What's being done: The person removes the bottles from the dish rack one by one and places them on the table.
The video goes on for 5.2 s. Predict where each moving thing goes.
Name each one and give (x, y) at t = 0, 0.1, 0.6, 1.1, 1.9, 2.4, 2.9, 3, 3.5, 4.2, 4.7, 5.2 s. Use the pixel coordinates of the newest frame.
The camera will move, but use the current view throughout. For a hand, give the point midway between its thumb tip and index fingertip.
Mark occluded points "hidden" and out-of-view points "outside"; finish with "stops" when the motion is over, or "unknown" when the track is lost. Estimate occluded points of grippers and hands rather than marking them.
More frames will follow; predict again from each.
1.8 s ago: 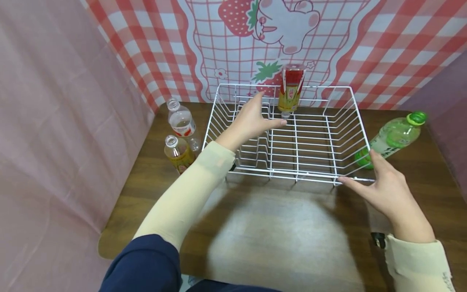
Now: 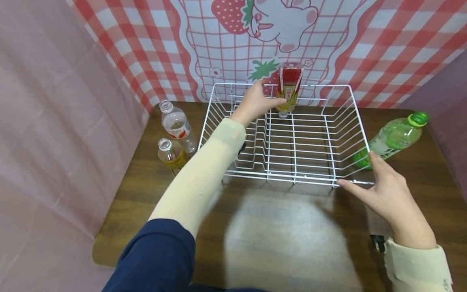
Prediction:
left hand: (281, 89) (282, 90) (286, 90) (288, 92) (291, 95) (293, 98) (295, 96) (295, 97) (295, 96) (295, 95) (295, 95) (295, 91)

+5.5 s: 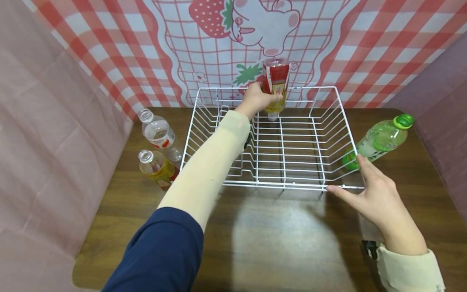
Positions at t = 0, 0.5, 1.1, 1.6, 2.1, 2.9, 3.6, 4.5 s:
plastic bottle with red and yellow label: (276, 87) (273, 81) (271, 80) (272, 81) (275, 81) (278, 82) (294, 88) (301, 94)
left hand: (280, 93) (280, 90) (274, 88) (277, 89) (277, 88) (279, 89) (293, 95) (298, 103)

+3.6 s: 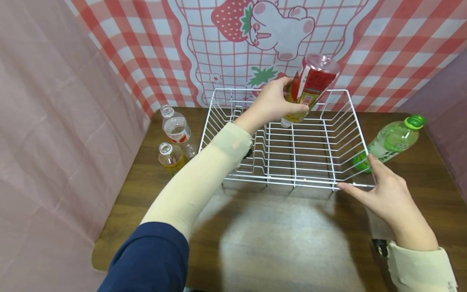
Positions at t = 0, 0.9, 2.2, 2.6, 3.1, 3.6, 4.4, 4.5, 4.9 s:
plastic bottle with red and yellow label: (308, 89) (315, 95) (321, 111) (322, 117) (322, 125) (322, 135) (316, 139) (316, 139) (316, 143)
left hand: (307, 97) (311, 104) (315, 119) (315, 122) (316, 131) (316, 137) (311, 142) stops
right hand: (359, 168) (359, 168) (364, 165) (362, 165) (364, 166) (366, 164) (362, 160) stops

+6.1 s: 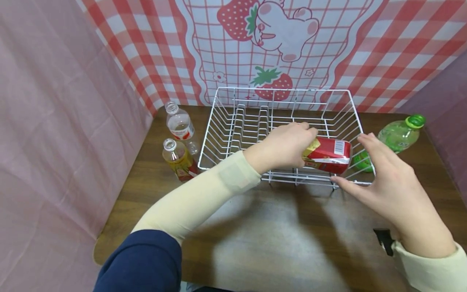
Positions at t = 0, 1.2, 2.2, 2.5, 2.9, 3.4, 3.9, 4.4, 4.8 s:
plastic bottle with red and yellow label: (318, 153) (322, 161) (325, 163) (326, 163) (328, 163) (329, 161) (332, 162) (337, 161) (346, 160)
left hand: (311, 152) (323, 162) (328, 161) (326, 160) (327, 152) (322, 142) (315, 137) (302, 133) (293, 130)
right hand: (347, 157) (329, 167) (331, 173) (332, 170) (333, 170) (336, 169) (339, 171) (345, 169) (351, 166)

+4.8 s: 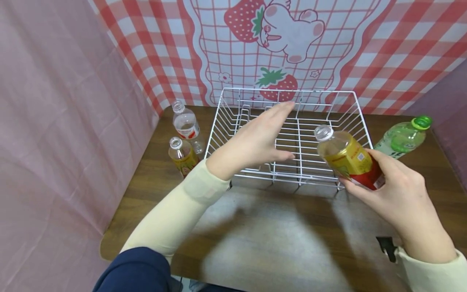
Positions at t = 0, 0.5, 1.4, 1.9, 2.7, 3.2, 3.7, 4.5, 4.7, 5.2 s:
plastic bottle with red and yellow label: (351, 160) (363, 159) (393, 162) (416, 167) (419, 176) (418, 180) (412, 182) (404, 185) (401, 186) (398, 187)
left hand: (298, 130) (287, 128) (280, 125) (272, 125) (258, 126) (253, 129) (249, 131) (242, 134) (240, 135) (237, 137)
right hand: (356, 166) (366, 167) (393, 174) (408, 177) (414, 184) (413, 188) unknown

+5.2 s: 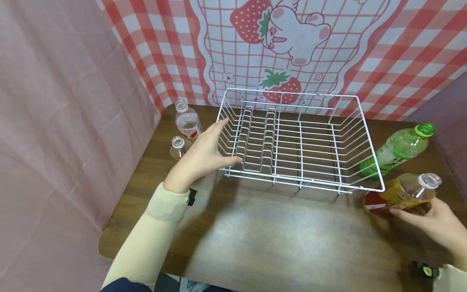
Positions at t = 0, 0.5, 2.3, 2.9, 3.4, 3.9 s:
right hand: (395, 200) (405, 197) unknown

